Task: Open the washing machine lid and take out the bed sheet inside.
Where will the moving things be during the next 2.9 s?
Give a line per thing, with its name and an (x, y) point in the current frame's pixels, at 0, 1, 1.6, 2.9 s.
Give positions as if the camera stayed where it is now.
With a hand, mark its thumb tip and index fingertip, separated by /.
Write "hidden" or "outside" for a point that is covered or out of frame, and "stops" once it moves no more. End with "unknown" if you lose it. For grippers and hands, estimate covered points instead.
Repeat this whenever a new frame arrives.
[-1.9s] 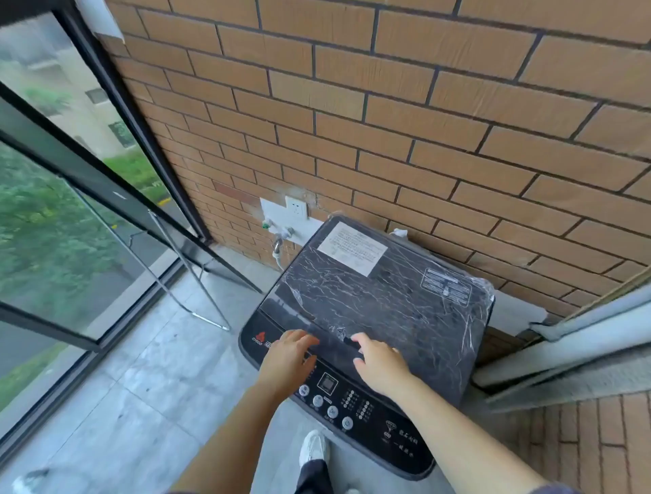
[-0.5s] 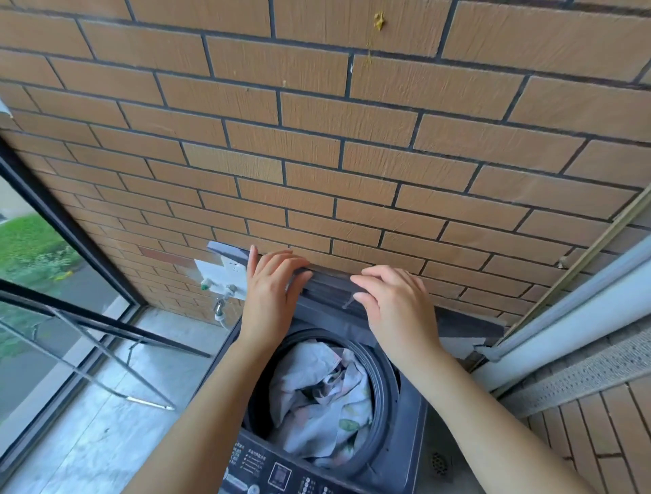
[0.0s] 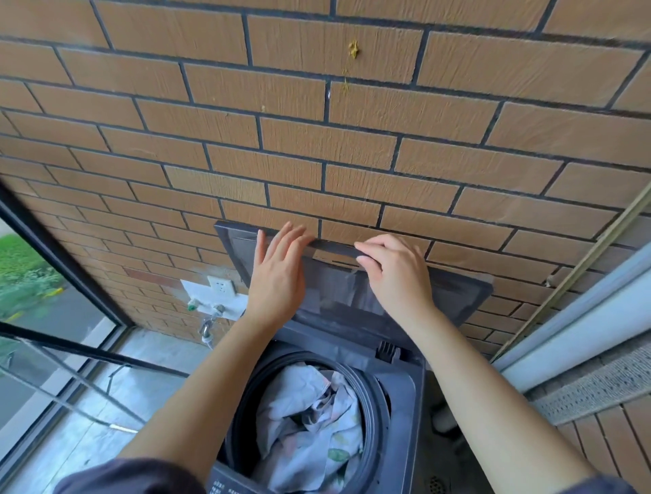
translucent dark washing machine lid: (346, 287) (351, 270) (351, 347) (351, 347)
left hand: (291, 263)/(307, 239) (307, 254)/(318, 207) (296, 306)/(301, 259) (286, 395)/(286, 401)
right hand: (362, 257)/(358, 246) (387, 276)/(391, 230) (376, 328)/(375, 281) (325, 430)/(324, 398)

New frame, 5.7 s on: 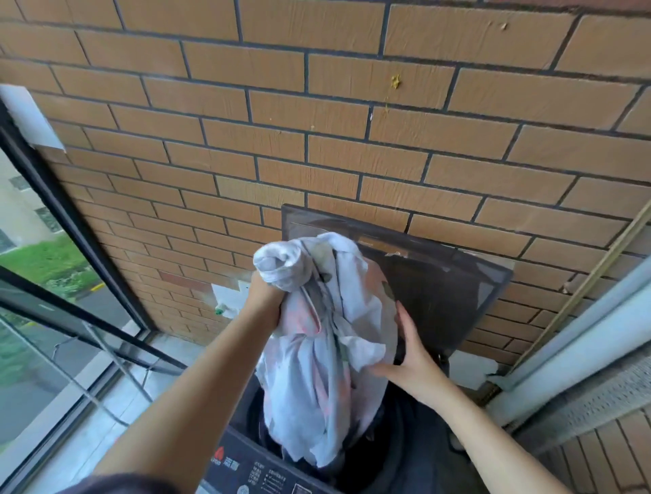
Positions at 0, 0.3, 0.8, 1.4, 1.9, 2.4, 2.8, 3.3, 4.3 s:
pale floral bed sheet: (323, 341) (308, 340) (280, 337) (259, 342) (250, 279) (241, 278) (236, 259) (216, 257) (265, 302)

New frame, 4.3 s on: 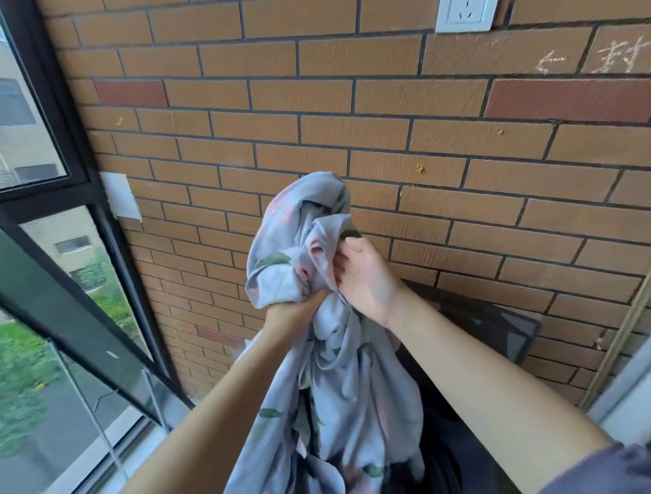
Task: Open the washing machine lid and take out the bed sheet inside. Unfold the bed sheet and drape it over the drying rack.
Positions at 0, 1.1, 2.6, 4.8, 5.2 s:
translucent dark washing machine lid: (478, 324) (478, 324) (456, 377) outside hidden
pale floral bed sheet: (331, 341) (249, 299) (261, 484) hidden hidden
left hand: (333, 285)/(319, 270) (206, 222)/(204, 245) (127, 421)/(50, 428) unknown
right hand: (333, 243)/(311, 240) (294, 204)/(289, 198) (363, 304)/(348, 287) unknown

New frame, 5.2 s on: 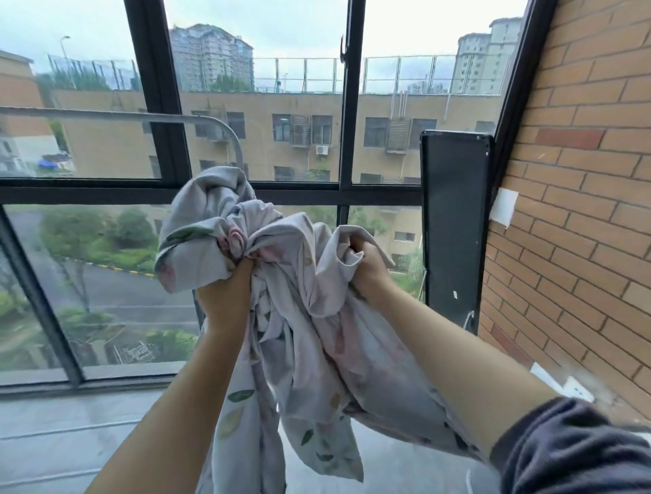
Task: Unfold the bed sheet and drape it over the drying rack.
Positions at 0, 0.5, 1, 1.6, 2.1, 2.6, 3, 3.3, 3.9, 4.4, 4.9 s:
pale floral bed sheet: (295, 316) (282, 292) (220, 285) (92, 192) (145, 98) (164, 155) (133, 149) (130, 152) (134, 162) (121, 158) (120, 163)
left hand: (249, 252)/(220, 246) (235, 234)/(209, 225) (175, 230)/(151, 220) (43, 109)/(29, 99) outside (128, 93)/(130, 100) (105, 95)/(108, 99) (90, 105)/(85, 98) (109, 108)/(103, 107) (53, 82)/(62, 87) (52, 85)/(59, 88)
right hand: (353, 244)/(343, 249) (326, 197)/(316, 195) (271, 254)/(256, 231) (133, 158)/(130, 144) (172, 39)/(162, 33) (188, 89)/(198, 75) (148, 84)/(152, 95) (156, 83)/(160, 100) (136, 91)/(150, 104) (137, 92)/(148, 106) (132, 92)/(144, 104)

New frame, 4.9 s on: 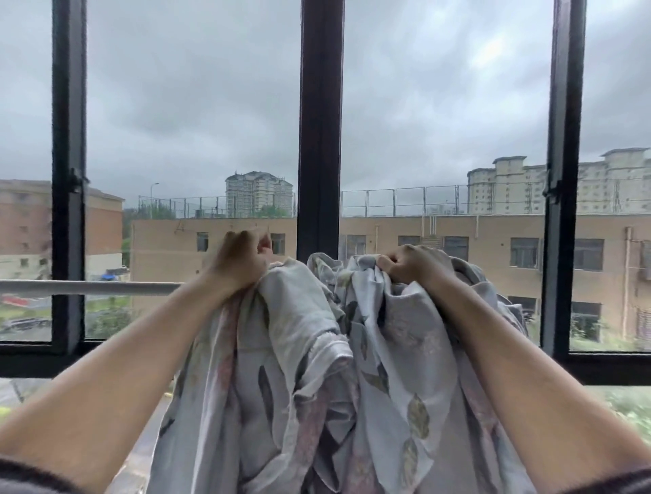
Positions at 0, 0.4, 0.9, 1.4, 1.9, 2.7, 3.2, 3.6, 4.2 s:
pale floral bed sheet: (346, 377) (352, 372) (348, 367) (334, 368) (345, 370) (372, 365) (399, 371) (397, 382) (409, 424)
left hand: (264, 249)/(268, 253) (257, 323)/(267, 284) (314, 276)/(294, 249) (288, 249)/(276, 243) (272, 240)/(269, 228) (305, 306)/(292, 263) (312, 273)/(310, 284) (340, 281)/(328, 282) (340, 295)/(330, 285)
right hand: (378, 256)/(384, 270) (383, 255)/(386, 266) (384, 254)/(383, 264) (377, 256)/(382, 275) (378, 255)/(382, 271) (383, 255)/(387, 269) (384, 257)/(391, 273) (370, 288)/(388, 263) (437, 453)/(435, 415)

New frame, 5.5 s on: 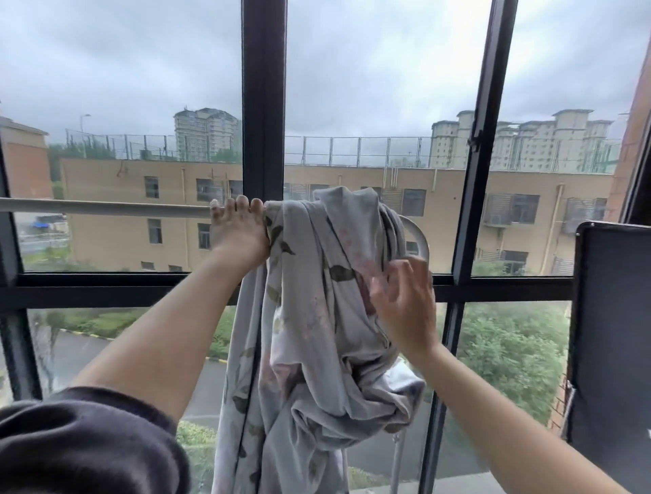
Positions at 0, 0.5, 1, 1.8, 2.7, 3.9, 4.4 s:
pale floral bed sheet: (320, 341) (316, 338) (321, 346) (327, 316) (295, 292) (286, 292) (246, 299)
left hand: (264, 231)/(252, 207) (262, 234)/(257, 201) (258, 233)/(254, 209) (292, 224)/(283, 211) (212, 161)/(224, 173) (206, 194)/(198, 191) (146, 187)/(137, 186)
right hand: (375, 279)/(384, 267) (361, 288)/(356, 283) (359, 422)/(346, 398) (326, 216)/(333, 207) (317, 194)/(325, 212) (303, 195)/(307, 206) (294, 192)/(302, 206)

